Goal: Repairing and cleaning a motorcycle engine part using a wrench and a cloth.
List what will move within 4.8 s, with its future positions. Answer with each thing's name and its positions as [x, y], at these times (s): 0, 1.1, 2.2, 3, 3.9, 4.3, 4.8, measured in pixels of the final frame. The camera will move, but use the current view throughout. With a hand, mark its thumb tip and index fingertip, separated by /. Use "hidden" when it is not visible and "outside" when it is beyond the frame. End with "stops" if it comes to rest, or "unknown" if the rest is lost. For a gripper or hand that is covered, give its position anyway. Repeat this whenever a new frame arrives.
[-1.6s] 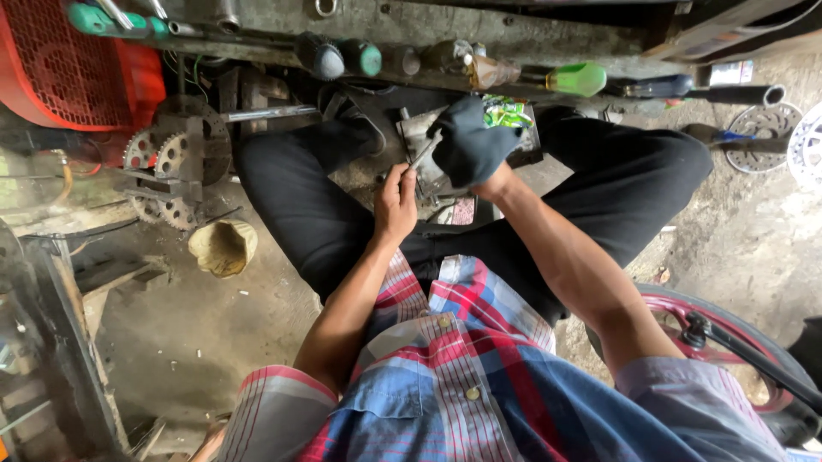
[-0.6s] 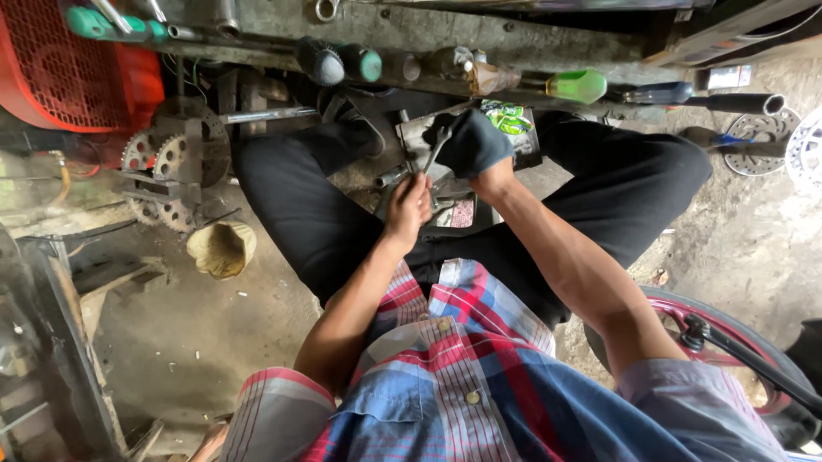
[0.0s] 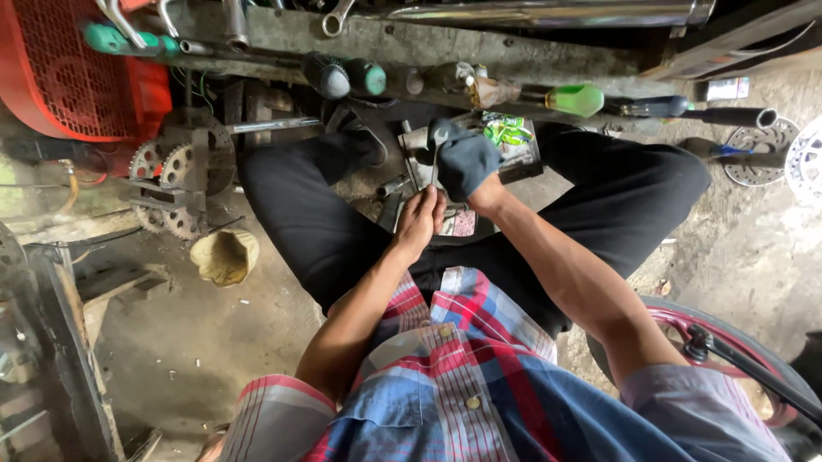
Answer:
silver combination wrench: [434, 169] [432, 194] [394, 169] [400, 168] [405, 169] [409, 176] [427, 189]
dark blue-grey cloth: [465, 159] [458, 171] [452, 169] [453, 166] [453, 190] stops
left hand: [432, 184]/[443, 202] [426, 191]/[435, 203] [358, 158]/[366, 153] [405, 167]/[409, 167] [406, 168]/[412, 173] [394, 163]/[405, 165] [423, 161]/[430, 167]
right hand: [448, 158]/[454, 166] [441, 183]/[435, 174] [437, 181]/[437, 179] [438, 174]/[439, 172] [442, 192]/[434, 192] [436, 207]/[431, 208] [438, 193]/[436, 194]

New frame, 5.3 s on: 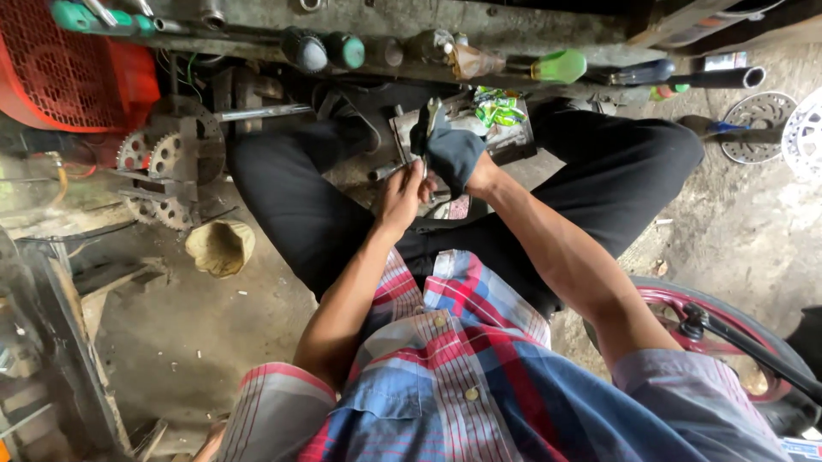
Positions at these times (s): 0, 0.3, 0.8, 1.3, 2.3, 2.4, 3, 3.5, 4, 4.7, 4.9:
silver combination wrench: [425, 155] [427, 166] [428, 180] [432, 171] [427, 182] [431, 184] [436, 185] [424, 186] [402, 170] [413, 167] [421, 175]
dark blue-grey cloth: [450, 150] [457, 152] [465, 132] [492, 147] [468, 168] [471, 168] [441, 171] [438, 165] [414, 168] [443, 149] [452, 158]
left hand: [420, 167]/[431, 184] [422, 180]/[426, 200] [425, 198]/[420, 202] [421, 191]/[421, 197] [416, 200]/[414, 205] [418, 203]/[414, 208] [417, 206]/[421, 219] [411, 211]/[415, 225] [405, 191]/[406, 204] [413, 192]/[405, 198] [416, 191]/[409, 195]
right hand: [435, 149]/[440, 160] [440, 141]/[438, 150] [448, 131]/[450, 133] [476, 151]/[475, 152] [481, 163]/[477, 158] [492, 165]/[487, 160] [446, 148]/[431, 140] [430, 159]/[426, 155] [410, 165]/[413, 175] [442, 162]/[433, 145] [462, 157]/[450, 140]

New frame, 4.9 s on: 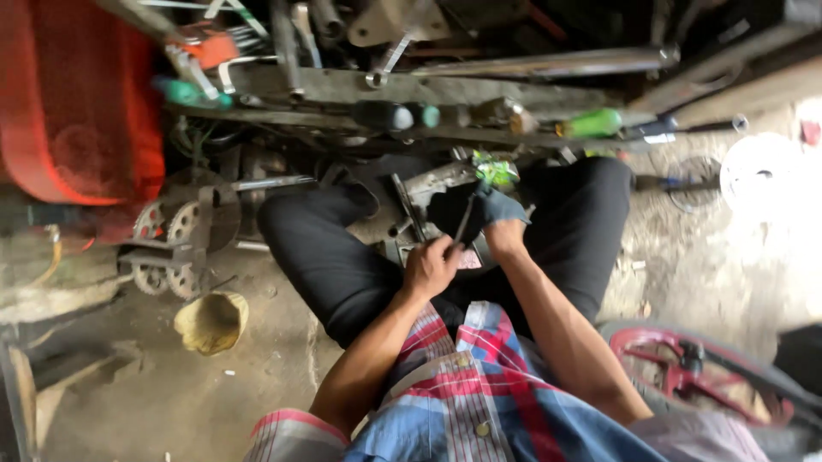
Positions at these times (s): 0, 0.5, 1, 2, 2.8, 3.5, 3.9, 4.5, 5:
silver combination wrench: [462, 226] [474, 223] [479, 223] [462, 221] [459, 218] [459, 224] [457, 228] [438, 214] [448, 222]
left hand: [459, 241]/[450, 245] [463, 242]/[456, 244] [467, 238]/[461, 256] [453, 231]/[449, 252] [450, 233]/[448, 257] [444, 233]/[445, 258] [442, 232]/[443, 257] [424, 222]/[432, 247] [441, 232]/[441, 254]
right hand: [492, 209]/[481, 194] [502, 187]/[493, 193] [495, 192]/[478, 188] [484, 209]/[479, 205] [481, 196]/[460, 191] [478, 197]/[454, 195] [483, 199]/[457, 197] [487, 193]/[471, 182] [465, 218]/[465, 212]

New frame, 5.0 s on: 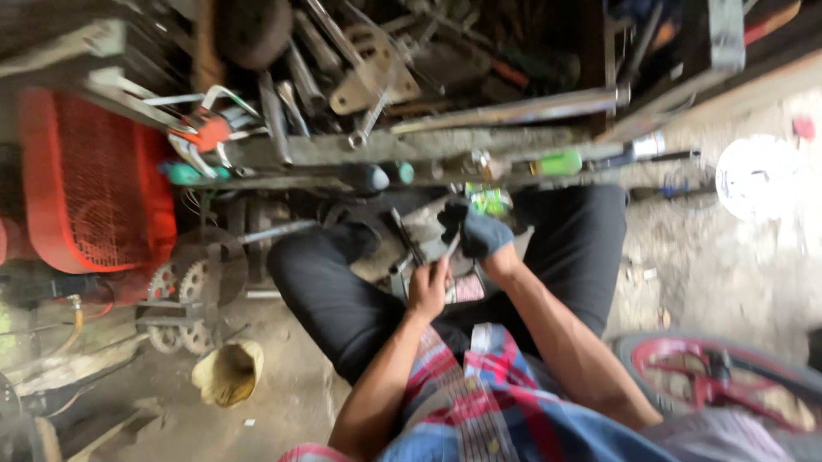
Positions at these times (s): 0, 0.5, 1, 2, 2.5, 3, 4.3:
right hand: [467, 242]/[465, 237] [473, 226]/[464, 226] [468, 227]/[463, 209] [465, 230]/[459, 236] [466, 229]/[464, 233] [476, 214]/[467, 216] [470, 235]/[472, 232]

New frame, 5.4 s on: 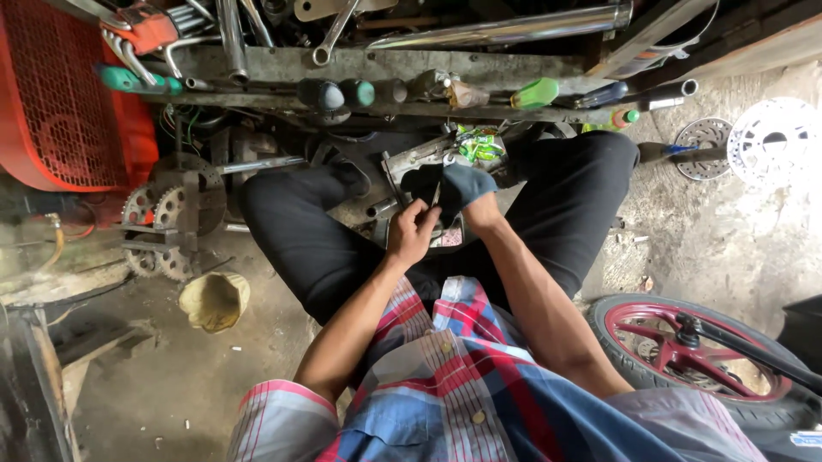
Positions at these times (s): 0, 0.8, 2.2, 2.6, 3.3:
silver combination wrench: [437, 194] [439, 191] [439, 204] [422, 190] [415, 203]
dark blue-grey cloth: [455, 186] [459, 182] [460, 186] [454, 189] [447, 213]
left hand: [437, 210]/[429, 220] [442, 217]/[442, 233] [434, 223]/[430, 241] [415, 204]/[415, 204] [406, 190]/[403, 188]
right hand: [449, 192]/[445, 178] [445, 192]/[449, 187] [455, 173]/[443, 172] [442, 203]/[441, 199] [430, 218]/[435, 221]

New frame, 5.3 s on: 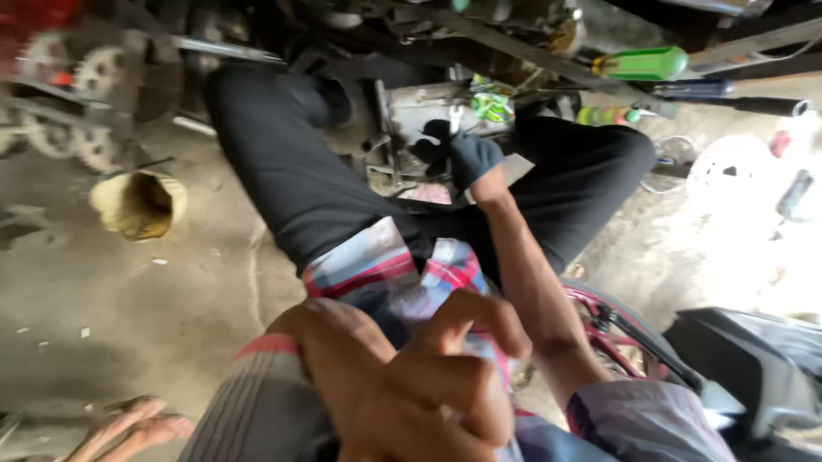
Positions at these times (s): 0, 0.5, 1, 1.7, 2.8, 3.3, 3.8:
silver combination wrench: [453, 132] [447, 132] [459, 133] [467, 120] [463, 133] [457, 119] [457, 118]
dark blue-grey cloth: [464, 155] [461, 155] [470, 151] [469, 136] [475, 143] [472, 132] [471, 137]
right hand: [455, 155]/[450, 149] [456, 152]/[454, 151] [464, 154]/[462, 148] [465, 139]/[463, 136] [468, 141]/[467, 136] [465, 142]/[461, 133] [460, 141]/[458, 135]

